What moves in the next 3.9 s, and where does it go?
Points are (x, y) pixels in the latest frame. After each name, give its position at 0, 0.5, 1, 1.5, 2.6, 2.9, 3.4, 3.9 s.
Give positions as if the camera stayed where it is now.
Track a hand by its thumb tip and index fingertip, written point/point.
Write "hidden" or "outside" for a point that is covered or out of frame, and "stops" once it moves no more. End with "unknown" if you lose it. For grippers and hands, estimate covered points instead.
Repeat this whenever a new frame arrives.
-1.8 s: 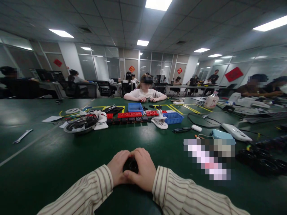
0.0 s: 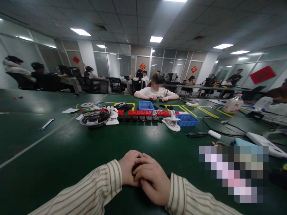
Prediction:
black round plastic part: (137, 172) (141, 171) (138, 170) (142, 169) (141, 168) (139, 170) (142, 168) (141, 171)
left hand: (141, 185)/(145, 166) (145, 184)/(141, 168) (141, 180)/(145, 167) (144, 180)/(143, 165) (141, 177)/(142, 164) (140, 178)/(142, 169) (143, 185)/(145, 156) (142, 182)/(146, 171)
right hand: (142, 180)/(135, 184) (139, 171)/(141, 169) (144, 177)/(134, 175) (139, 168)/(143, 164) (137, 173)/(139, 163) (144, 176)/(138, 176) (140, 170)/(139, 161) (143, 173)/(140, 173)

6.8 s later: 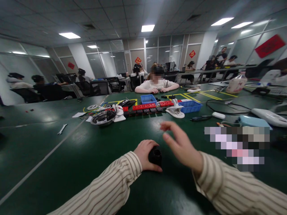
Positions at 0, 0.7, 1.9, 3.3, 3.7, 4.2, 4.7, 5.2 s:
left hand: (160, 171)/(158, 146) (156, 163)/(156, 156) (159, 164)/(159, 153) (158, 163)/(159, 152) (158, 163)/(160, 150) (155, 162)/(156, 157) (158, 163)/(157, 151) (154, 163)/(158, 154)

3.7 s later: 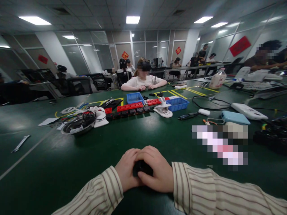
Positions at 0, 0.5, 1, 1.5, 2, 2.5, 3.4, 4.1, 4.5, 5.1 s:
left hand: (144, 177)/(146, 160) (140, 176)/(141, 170) (144, 177)/(142, 160) (140, 176)/(144, 165) (147, 183)/(144, 158) (141, 176)/(142, 168) (142, 176)/(141, 167) (145, 176)/(142, 163) (142, 176)/(142, 167) (149, 183)/(145, 163)
right hand: (139, 174)/(136, 165) (140, 174)/(136, 172) (135, 177)/(136, 162) (143, 179)/(137, 180) (137, 174)/(137, 162) (144, 174)/(136, 173) (141, 171)/(139, 168) (136, 170)/(142, 162) (144, 171)/(142, 167) (134, 172)/(142, 166)

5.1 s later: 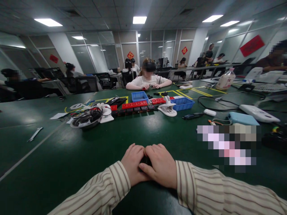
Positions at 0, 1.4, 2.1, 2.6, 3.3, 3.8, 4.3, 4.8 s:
left hand: (153, 177)/(149, 158) (142, 159)/(140, 143) (147, 173)/(147, 164) (149, 173)/(147, 159) (150, 181)/(149, 152) (145, 174)/(147, 165) (151, 185)/(148, 152) (145, 173)/(145, 166)
right hand: (139, 165)/(146, 160) (152, 147)/(152, 153) (150, 169)/(147, 176) (141, 165)/(145, 160) (145, 172)/(141, 163) (148, 170)/(142, 170) (141, 170)/(142, 157) (150, 171)/(144, 172)

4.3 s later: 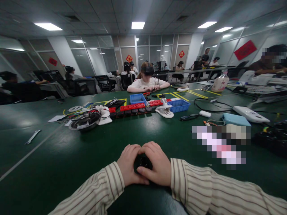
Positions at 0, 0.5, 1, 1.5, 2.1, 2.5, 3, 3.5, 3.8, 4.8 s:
left hand: (148, 184)/(145, 153) (141, 173)/(142, 166) (147, 180)/(143, 155) (142, 176)/(144, 162) (145, 176)/(144, 161) (145, 177)/(145, 162) (148, 177)/(143, 159) (143, 178)/(141, 168) (147, 183)/(146, 153) (146, 181)/(145, 152)
right hand: (137, 169)/(139, 157) (146, 170)/(140, 171) (137, 167)/(141, 158) (146, 171)/(143, 179) (138, 167)/(140, 162) (142, 171)/(134, 170) (137, 167)/(139, 162) (143, 171)/(136, 178) (137, 168)/(137, 158) (140, 171)/(135, 160)

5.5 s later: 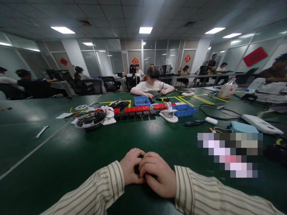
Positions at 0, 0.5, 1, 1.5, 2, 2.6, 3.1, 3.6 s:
left hand: (145, 180)/(146, 171) (150, 184)/(148, 162) (146, 180)/(148, 166) (148, 179)/(145, 166) (144, 181)/(149, 167) (145, 179)/(146, 169) (149, 182)/(148, 158) (145, 179)/(145, 170)
right hand: (148, 176)/(142, 181) (139, 173)/(144, 163) (149, 177)/(144, 185) (140, 173)/(144, 167) (147, 177)/(134, 176) (144, 173)/(141, 172) (143, 176)/(139, 167) (146, 174)/(143, 172)

